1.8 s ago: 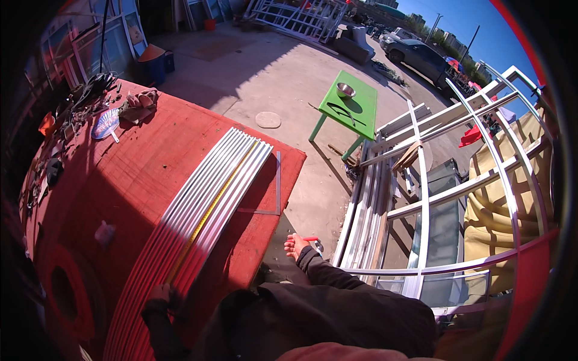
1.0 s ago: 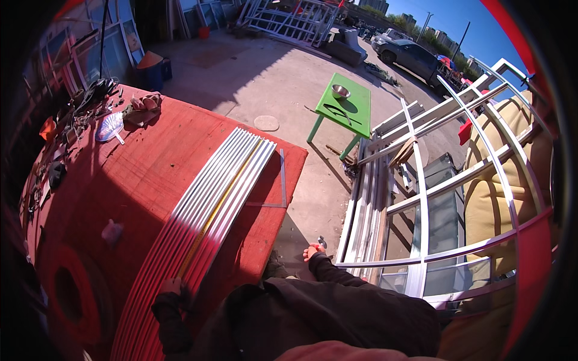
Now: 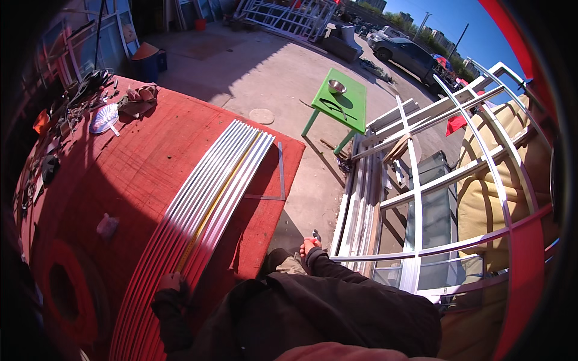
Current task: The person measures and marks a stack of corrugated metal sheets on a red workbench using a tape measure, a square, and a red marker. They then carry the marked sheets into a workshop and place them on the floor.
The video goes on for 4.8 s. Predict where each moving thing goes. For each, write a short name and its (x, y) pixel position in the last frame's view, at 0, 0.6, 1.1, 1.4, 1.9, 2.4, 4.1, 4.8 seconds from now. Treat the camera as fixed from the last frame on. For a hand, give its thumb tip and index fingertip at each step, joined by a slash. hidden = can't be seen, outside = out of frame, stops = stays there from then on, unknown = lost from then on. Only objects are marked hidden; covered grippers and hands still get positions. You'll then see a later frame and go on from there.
red marker: (312, 241) (313, 240) (309, 240) (309, 239) (308, 238) (308, 242) (309, 231) (252, 216)
right hand: (305, 240)/(305, 238) (308, 239)/(307, 238) (302, 240)/(302, 238) (301, 239)/(301, 238) (300, 238)/(299, 236) (300, 241)/(300, 239) (301, 231)/(301, 229) (237, 217)/(231, 214)

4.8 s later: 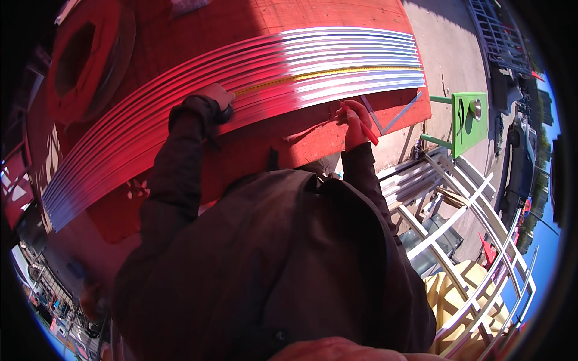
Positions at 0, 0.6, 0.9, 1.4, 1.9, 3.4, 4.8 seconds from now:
red marker: (361, 125) (322, 97) (314, 92) (313, 92) (312, 92) (312, 91) (369, 141)
black tape measure with yellow blade: (225, 110) (227, 114) (227, 114) (227, 115) (226, 116) (225, 116) (229, 96)
left hand: (233, 95)/(224, 103) (231, 100)/(225, 110) (231, 99)/(224, 110) (231, 100)/(225, 110) (230, 101)/(224, 110) (229, 100)/(222, 113) (247, 76)/(249, 84)
right hand: (349, 110)/(345, 101) (298, 93)/(296, 87) (292, 89)/(291, 87) (292, 89)/(291, 87) (290, 89)/(290, 86) (289, 88)/(289, 86) (358, 135)/(355, 132)

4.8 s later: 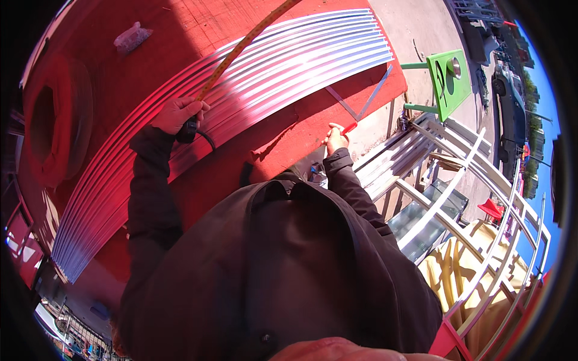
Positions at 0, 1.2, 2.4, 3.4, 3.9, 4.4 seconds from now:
red marker: (345, 131) (366, 141) (273, 139) (258, 123) stops
black tape measure with yellow blade: (187, 129) (139, 88) stops
L-shaped metal square: (367, 106) (375, 124) (227, 98) (224, 84) stops
left hand: (200, 103)/(206, 109) (159, 102)/(151, 90) (192, 86)/(188, 78) (200, 68)/(196, 63) stops
right hand: (333, 128)/(329, 125) (372, 126)/(370, 126) (269, 148)/(268, 153) (253, 130)/(258, 139) stops

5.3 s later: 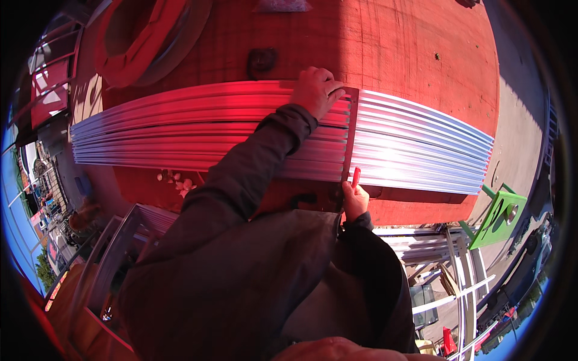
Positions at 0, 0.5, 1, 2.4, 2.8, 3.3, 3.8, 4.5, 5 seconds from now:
red marker: (356, 178) (389, 180) (374, 125) (369, 140) (367, 149) (365, 165) (362, 177) (358, 192) (356, 199)
right hand: (344, 182)/(341, 188) (376, 180)/(369, 180) (365, 110)/(367, 99) (362, 127)/(362, 116) (362, 135)/(363, 124) (358, 150)/(361, 137) (357, 162)/(359, 149) (353, 178)/(355, 164) (352, 184)/(355, 171)

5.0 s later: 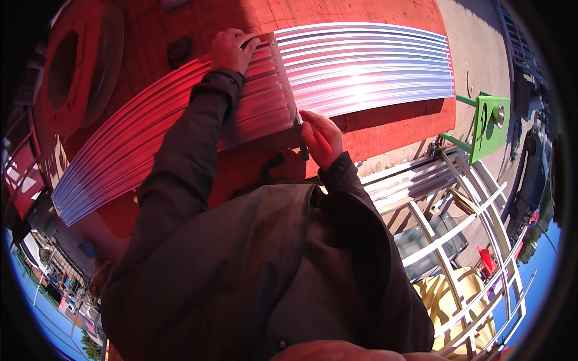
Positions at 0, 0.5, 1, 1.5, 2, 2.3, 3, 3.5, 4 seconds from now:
red marker: (319, 138) (320, 147) (321, 150) (323, 160) (310, 143) (342, 125) (342, 40) (338, 27) (336, 22)
L-shaped metal square: (283, 73) (282, 73) (281, 73) (281, 72) (282, 72) (297, 54) outside outside outside
left hand: (258, 41)/(253, 35) (256, 41)/(253, 36) (257, 40)/(252, 35) (257, 40)/(252, 35) (255, 40)/(251, 31) (216, 80)/(201, 65) (225, 92)/(212, 77) (230, 62)/(215, 46) (230, 55)/(215, 48)
right hand: (307, 124)/(305, 111) (308, 133)/(306, 121) (308, 137)/(306, 124) (310, 146)/(307, 134) (299, 144)/(297, 152) (323, 126)/(316, 135) (342, 25)/(324, 37) (310, 21)/(302, 20) (306, 15)/(299, 14)

